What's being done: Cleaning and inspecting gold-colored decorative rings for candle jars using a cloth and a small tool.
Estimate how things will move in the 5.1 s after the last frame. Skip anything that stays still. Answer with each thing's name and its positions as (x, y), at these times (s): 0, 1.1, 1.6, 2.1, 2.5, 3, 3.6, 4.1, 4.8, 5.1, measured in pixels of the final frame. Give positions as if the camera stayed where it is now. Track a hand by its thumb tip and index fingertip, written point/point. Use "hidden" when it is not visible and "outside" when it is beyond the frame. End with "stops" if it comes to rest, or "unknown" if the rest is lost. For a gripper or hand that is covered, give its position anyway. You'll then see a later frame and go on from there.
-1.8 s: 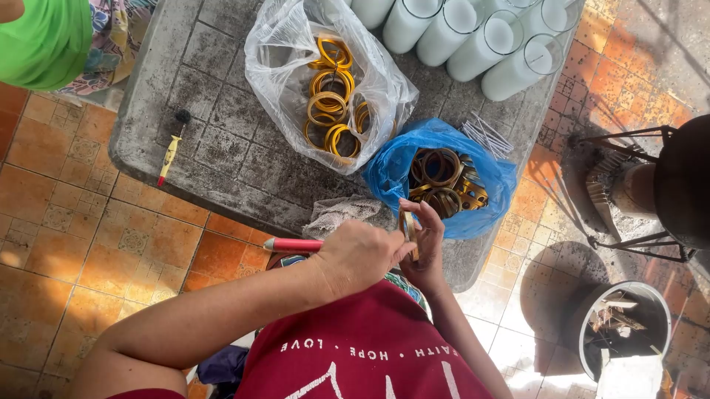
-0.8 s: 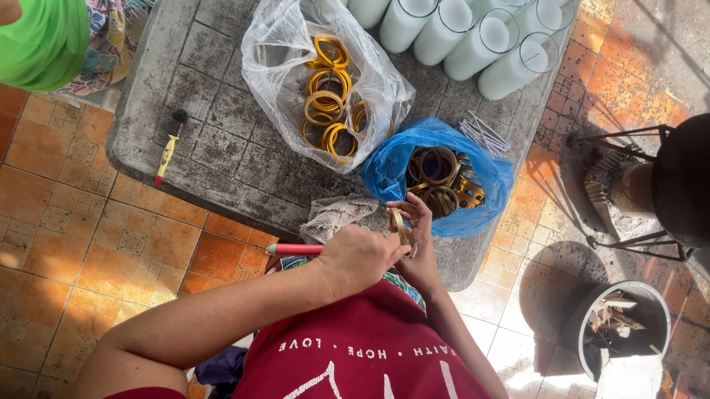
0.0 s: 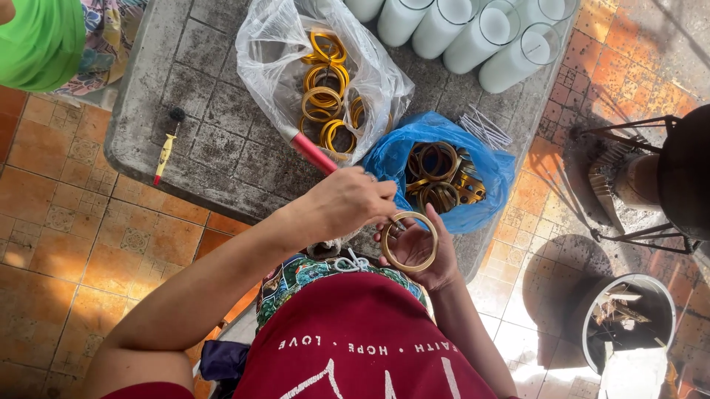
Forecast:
red and yellow utility knife: (319, 158) hidden hidden (320, 249) hidden hidden hidden (313, 196) (309, 247) (313, 257)
pale gold ring: (409, 242) (427, 203) (432, 199) (434, 205) (428, 201) (419, 206) (420, 200) (404, 223) (410, 224) (405, 218)
left hand: (384, 214)/(385, 213) (401, 209)/(392, 207) (421, 226)/(406, 226) (411, 217)/(398, 217) (408, 199)/(394, 202) (412, 200)/(397, 201) (420, 205)/(402, 195) (395, 201)/(400, 199) (413, 219)/(392, 229) (410, 237)/(396, 228)
right hand: (431, 207)/(391, 214) (459, 184)/(426, 171) (464, 192)/(443, 171) (467, 199)/(443, 176) (453, 191)/(425, 178) (431, 204)/(411, 186) (428, 202)/(414, 179) (398, 206)/(385, 197) (394, 206)/(386, 201) (390, 202)/(384, 197)

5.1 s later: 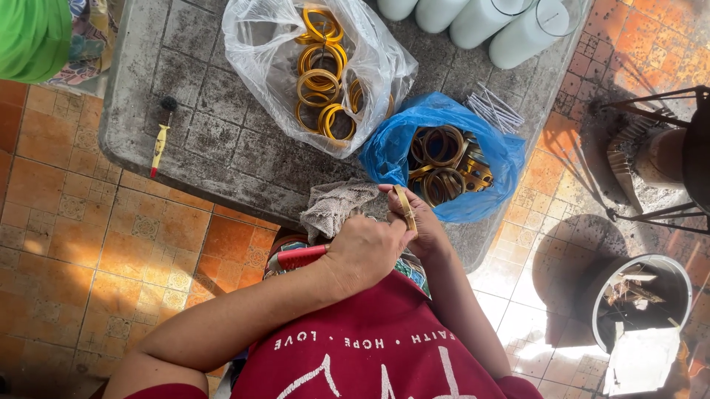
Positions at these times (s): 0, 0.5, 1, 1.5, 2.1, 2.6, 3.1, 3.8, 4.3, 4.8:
red and yellow utility knife: (306, 256) (303, 249) (300, 244) (302, 248) (303, 253) (302, 248) (304, 252) (275, 182) (274, 165) (274, 165)
grayish cleaning cloth: (338, 206) (338, 206) (338, 206) (338, 206) (338, 206) (338, 206) (338, 206) (338, 206) (403, 226) (411, 218)
pale gold ring: (405, 211) (404, 214) (404, 215) (420, 223) (414, 223) (411, 226) (410, 226) (415, 207) (414, 203) hidden
left hand: (408, 235)/(394, 224) (406, 227)/(389, 229) (404, 216)/(386, 221) (382, 194)/(379, 210) (410, 235)/(389, 242) (403, 223)/(386, 231) (406, 235)/(386, 242) (348, 199)/(345, 174) (418, 253)/(433, 255) (408, 226)/(427, 223)

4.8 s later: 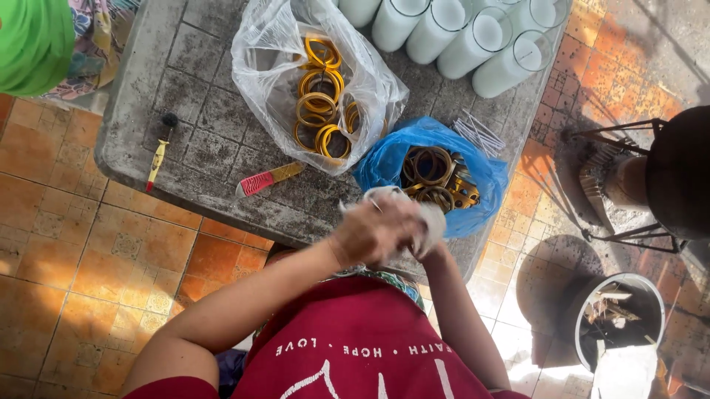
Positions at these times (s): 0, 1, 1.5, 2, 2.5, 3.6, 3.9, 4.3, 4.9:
grayish cleaning cloth: (407, 218) (392, 165) (411, 198) (388, 158) (325, 223) (325, 223) (325, 223) (425, 162) (453, 149)
pale gold ring: hidden hidden (411, 176) (416, 187) (430, 185) (488, 135) (466, 134) (453, 160) (464, 167)
left hand: (400, 230)/(418, 226) (407, 210)/(419, 195) (404, 229)/(431, 217) (377, 183)/(383, 154) (419, 218)/(429, 162) (501, 130)/(506, 116) (402, 168)/(412, 175) (433, 176)/(425, 155) (460, 165)/(487, 158)
right hand: (386, 197)/(381, 199) (414, 212)/(412, 189) (422, 196)/(422, 179) (435, 194)/(429, 179) (452, 190)/(443, 174) (508, 112)/(461, 112) (504, 116)/(469, 123) (469, 145)/(461, 149) (469, 164)/(442, 160)

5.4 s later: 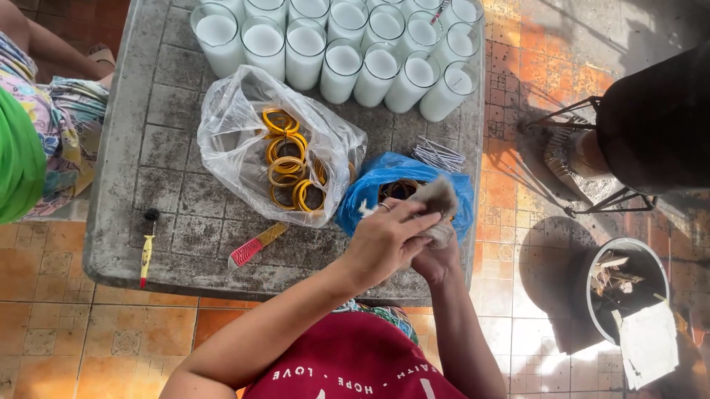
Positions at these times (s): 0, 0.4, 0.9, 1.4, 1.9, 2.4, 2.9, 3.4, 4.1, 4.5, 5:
grayish cleaning cloth: (427, 208) (399, 188) (401, 227) (372, 207) (355, 262) (355, 262) (355, 262) (355, 262) (355, 262) (377, 275) (365, 275)
pale gold ring: (437, 224) (446, 230) (429, 217) (438, 222) (471, 195) (490, 100) (487, 54) (485, 58) (294, 131) (306, 137) (306, 137)
left hand: (426, 235)/(438, 216) (395, 210)/(407, 186) (429, 249)/(437, 228) (381, 213)/(394, 205) (415, 257)/(406, 224) (473, 144)/(484, 92) (484, 88)/(476, 39) (483, 91)/(476, 40) (365, 227)/(357, 201) (363, 300)/(372, 277) (359, 265)/(343, 264)
right hand: (433, 220)/(403, 214) (452, 223)/(428, 212) (447, 214)/(415, 215) (465, 204)/(421, 197) (505, 183)/(453, 165) (501, 159)/(460, 151) (492, 134)/(458, 131) (486, 144)/(454, 139) (441, 211)/(437, 199) (402, 214)/(402, 204) (443, 212)/(438, 214)

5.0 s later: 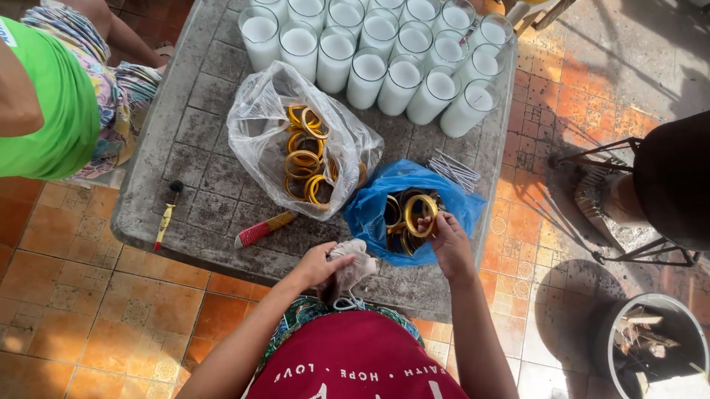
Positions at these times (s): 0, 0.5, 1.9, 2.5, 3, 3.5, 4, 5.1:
grayish cleaning cloth: (353, 266) (337, 256) (337, 256) (337, 256) (363, 237) (350, 210) (388, 229) (309, 221)
gold ring: (422, 215) (400, 228) (377, 242) (361, 242) (375, 247) (389, 253) hidden (397, 257)
yellow-gold ring: (419, 216) (405, 226) (394, 240) (373, 233) (374, 245) (376, 257) hidden (379, 254)
left hand: (350, 257)/(336, 255) (385, 223)/(381, 206) (380, 232)/(371, 219) (354, 229)/(353, 211) (376, 259)/(364, 239) (362, 212)/(353, 195) (397, 244)/(398, 225) (318, 213)/(313, 211)
right hand: (440, 216)/(435, 218) (422, 237)/(415, 233) (417, 248)/(412, 242) (379, 248)/(375, 237) (382, 250)/(386, 236) (394, 266)/(392, 255) (404, 266)/(408, 260) (395, 251)/(387, 242)

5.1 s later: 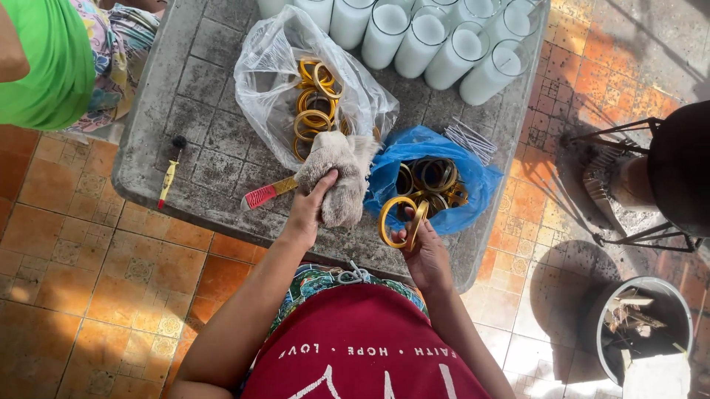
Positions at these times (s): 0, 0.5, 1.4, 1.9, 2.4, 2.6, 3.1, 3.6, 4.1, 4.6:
red and yellow utility knife: (272, 192) (272, 192) (272, 192) (272, 192) (272, 192) (272, 192) (327, 199) (442, 232) (367, 250) (356, 233)
grayish cleaning cloth: (338, 177) (280, 227) (378, 156) (389, 199) (375, 223) (352, 225) (357, 213) stops
gold ring: (417, 226) (379, 150) (324, 121) stops
yellow-gold ring: (399, 222) (311, 224) (424, 224) (439, 226) (434, 219) (432, 214) (440, 206) (474, 208) stops
left hand: (345, 172)/(336, 172) (302, 229)/(291, 222) (402, 180)/(379, 143) (386, 208)/(381, 191) (376, 240)/(372, 221) (353, 231)/(338, 212) (327, 212)/(330, 191) (443, 229)/(421, 241) (451, 243)/(435, 232) (438, 218)/(420, 219)
right hand: (417, 219)/(408, 210) (372, 147)/(365, 136) (475, 214)/(431, 186) (495, 224)/(455, 189) (472, 204)/(441, 187) (474, 198)/(435, 178) (473, 194)/(450, 170) (511, 213)/(501, 182) (514, 218)/(510, 189) (507, 215)/(497, 186)

